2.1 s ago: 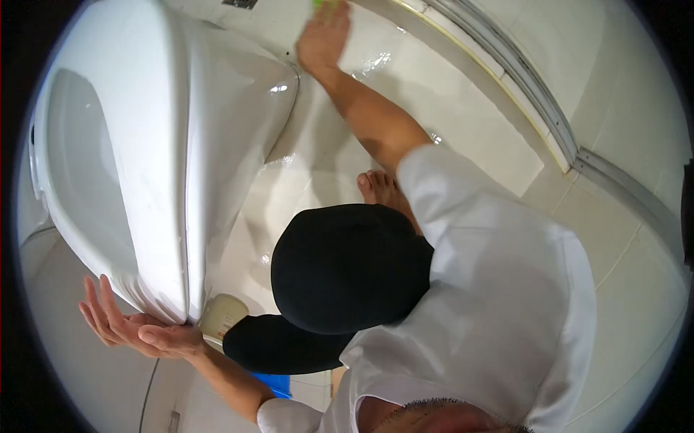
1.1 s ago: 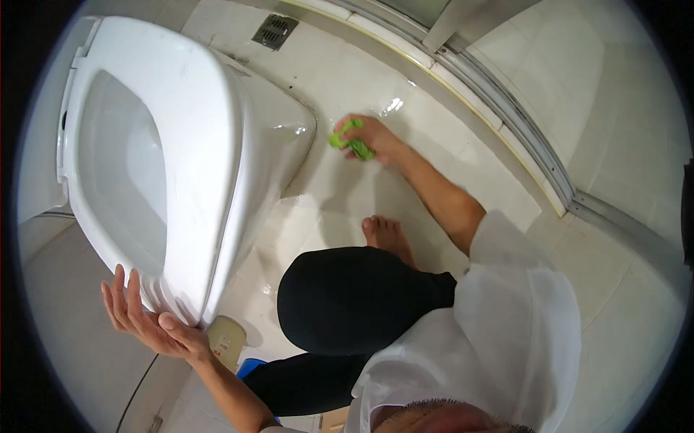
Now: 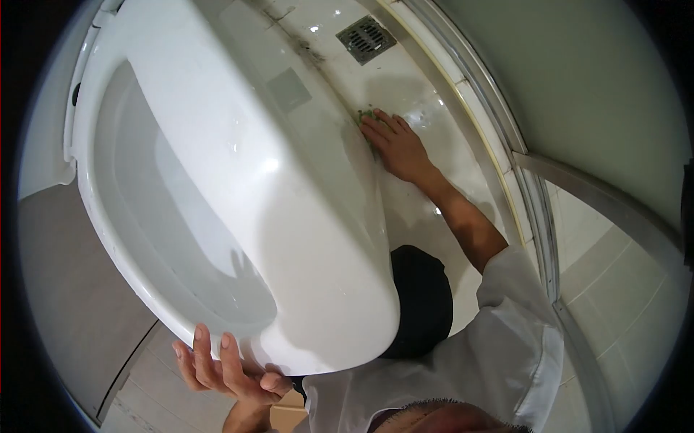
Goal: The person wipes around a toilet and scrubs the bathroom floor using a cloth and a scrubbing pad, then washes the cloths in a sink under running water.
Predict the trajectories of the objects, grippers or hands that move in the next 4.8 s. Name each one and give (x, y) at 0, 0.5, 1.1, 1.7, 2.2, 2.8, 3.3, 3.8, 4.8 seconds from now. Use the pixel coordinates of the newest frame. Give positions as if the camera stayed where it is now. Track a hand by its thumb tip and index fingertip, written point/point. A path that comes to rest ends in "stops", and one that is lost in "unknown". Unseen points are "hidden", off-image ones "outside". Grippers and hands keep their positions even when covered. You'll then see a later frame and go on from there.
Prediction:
green cloth: (367, 117) (334, 75) (414, 162) (417, 220) (414, 222) (415, 223) (415, 227) (416, 220) (216, 363)
cream plastic bucket: (249, 362) (249, 362) (249, 362) (249, 362) hidden hidden (191, 335) (221, 328) (229, 309)
left hand: (271, 376)/(220, 331) (265, 376)/(227, 332) (269, 369)/(223, 329) (161, 338)/(149, 340) (199, 321)/(189, 324) (197, 321)/(188, 322) (212, 332)/(203, 332) (235, 343)/(225, 342) (213, 373)/(212, 369)
right hand: (381, 142)/(364, 122) (348, 86)/(333, 69) (430, 140)/(410, 139) (429, 198)/(411, 197) (422, 199)/(404, 203) (422, 201)/(404, 206) (422, 204)/(405, 209) (417, 198)/(402, 203) (216, 368)/(215, 364)

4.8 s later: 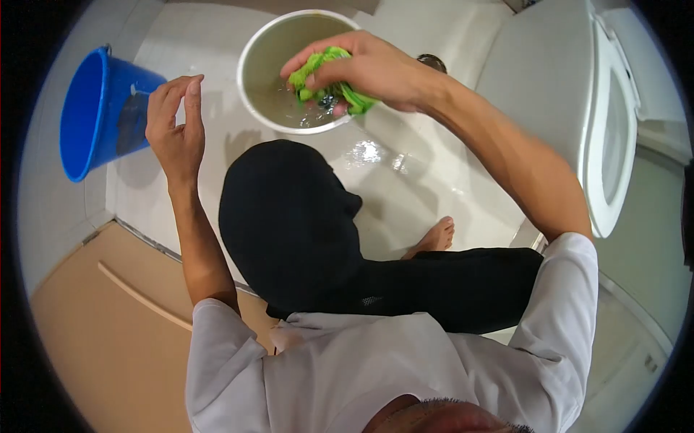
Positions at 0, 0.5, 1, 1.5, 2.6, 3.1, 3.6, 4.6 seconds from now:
green cloth: (325, 78) (293, 36) (412, 78) (487, 196) (516, 171) (522, 166) (528, 151) (537, 132)
left hand: (195, 80)/(199, 74) (181, 95)/(184, 89) (388, 68)/(401, 63) (611, 223)/(622, 217) (602, 234)/(608, 205) (600, 238)/(606, 206) (599, 237)/(608, 206) (601, 238)/(606, 212)
right hand: (305, 80)/(288, 74) (272, 39)/(292, 49) (413, 61)/(407, 49) (479, 209)/(489, 197) (512, 179)/(518, 169) (518, 171)/(529, 162) (529, 150)/(534, 142) (537, 140)/(540, 131)

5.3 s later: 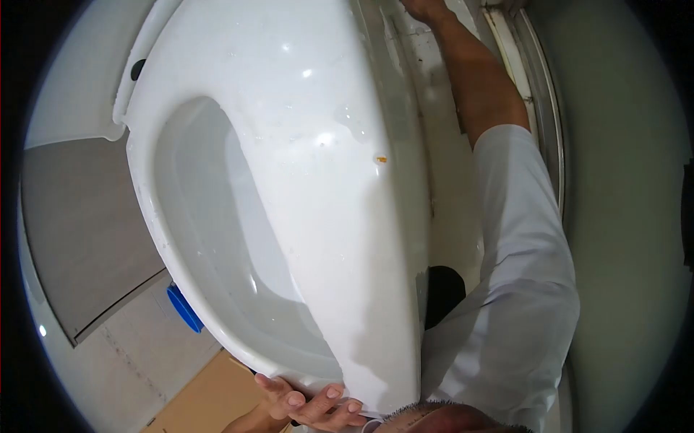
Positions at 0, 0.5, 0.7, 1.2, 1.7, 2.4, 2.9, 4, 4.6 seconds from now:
green cloth: (413, 79) (401, 36) (406, 63) (399, 68) (423, 110) (482, 147) (444, 137) outside (194, 296)
left hand: (355, 417)/(349, 391) (330, 426)/(327, 405) (336, 418)/(324, 386) (334, 405)/(324, 376) (325, 389)/(302, 344) (306, 366)/(285, 357) (312, 383)/(284, 349) (285, 395)/(252, 369) (218, 323)/(211, 318)
right hand: outside (412, 52)/(404, 35) (418, 79)/(405, 60) (405, 80)/(401, 53) (438, 133)/(433, 118) (498, 117)/(487, 105) (433, 144)/(442, 134) outside (184, 295)/(182, 282)

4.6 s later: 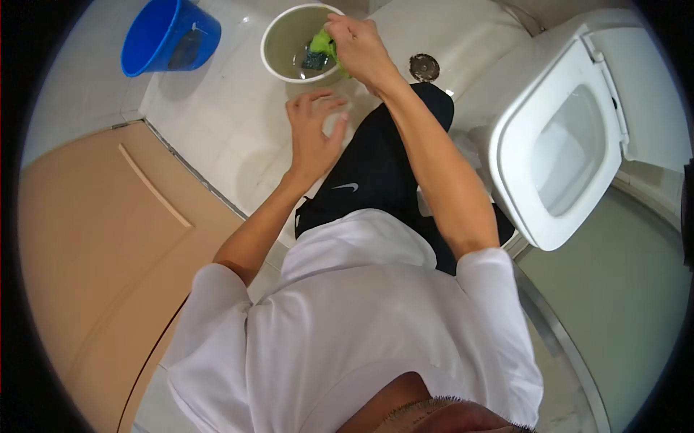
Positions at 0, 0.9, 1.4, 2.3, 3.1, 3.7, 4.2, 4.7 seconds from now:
green cloth: (323, 44) (334, 42) (325, 45) (307, 70) (308, 45) (311, 46) (307, 21) (448, 71)
left hand: (349, 117)/(350, 103) (330, 39)/(328, 33) (320, 41)/(323, 28) (289, 70)/(292, 59) (325, 36)/(320, 32) (320, 35)/(313, 37) (302, 17)/outside (442, 89)/(451, 69)
right hand: (324, 29)/(332, 14) outside (455, 34)/(456, 33) (449, 42)/(454, 36) (446, 39)/(450, 30) (447, 41)/(452, 34) (451, 38)/(455, 29) (520, 74)/(526, 60)

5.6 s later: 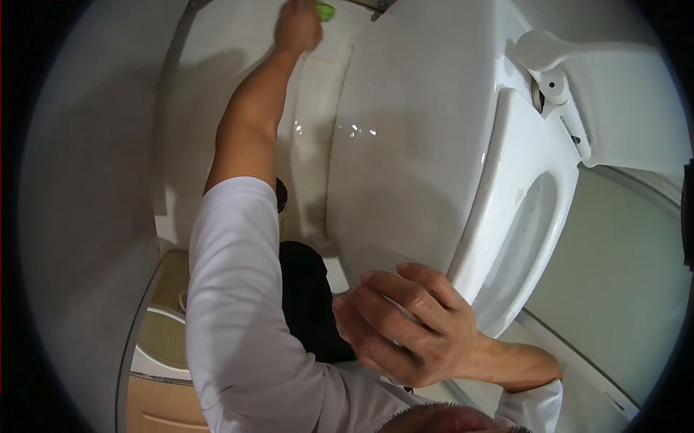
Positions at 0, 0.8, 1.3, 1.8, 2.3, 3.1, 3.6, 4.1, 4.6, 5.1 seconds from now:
green cloth: (324, 12) (348, 51) (324, 142) (316, 159) (308, 175) (245, 194) (296, 260) (303, 314) (146, 335) (120, 280)
left hand: (310, 15)/outside (342, 72)/(352, 51) (315, 140)/(313, 121) (301, 98)/(306, 72) (311, 200)/(314, 180) (268, 204)/(266, 186) (312, 271)/(322, 261) (291, 310)/(310, 299) (142, 335)/(134, 313) (126, 281)/(120, 271)
right hand: (362, 315)/(350, 310) (376, 317)/(369, 301) (365, 318)/(357, 312) (351, 322)/(339, 311) (312, 346)/(312, 329) (292, 354)/(299, 321) (303, 372)/(310, 355) (270, 416)/(271, 409) (246, 416)/(247, 402) (253, 386)/(246, 370)

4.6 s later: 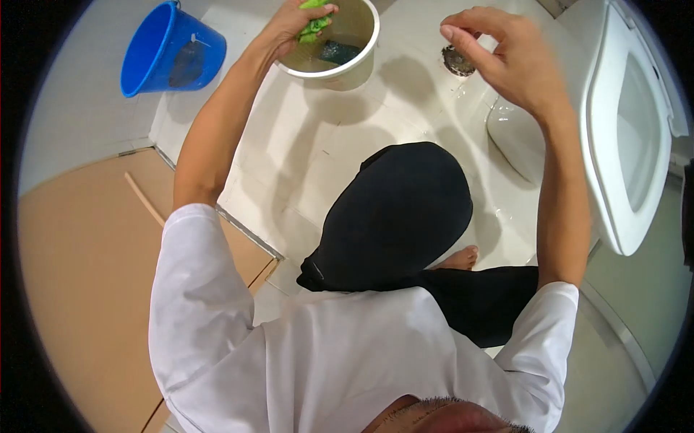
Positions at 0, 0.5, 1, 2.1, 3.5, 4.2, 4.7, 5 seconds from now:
green cloth: (314, 19) outside (442, 50) (451, 187) (594, 142) (585, 114) (582, 136) (587, 158)
left hand: (331, 2)/outside outside (430, 23)/(428, 20) (624, 126)/(642, 128) (603, 248)/(637, 239) (602, 244)/(626, 235) (599, 245)/(624, 235) (602, 239)/(629, 232)
right hand: (454, 29)/(458, 36) (450, 63)/(448, 58) (428, 52)/(435, 36) (441, 213)/(440, 196) (589, 144)/(597, 139) (583, 117)/(586, 111) (578, 144)/(579, 137) (580, 162)/(585, 155)

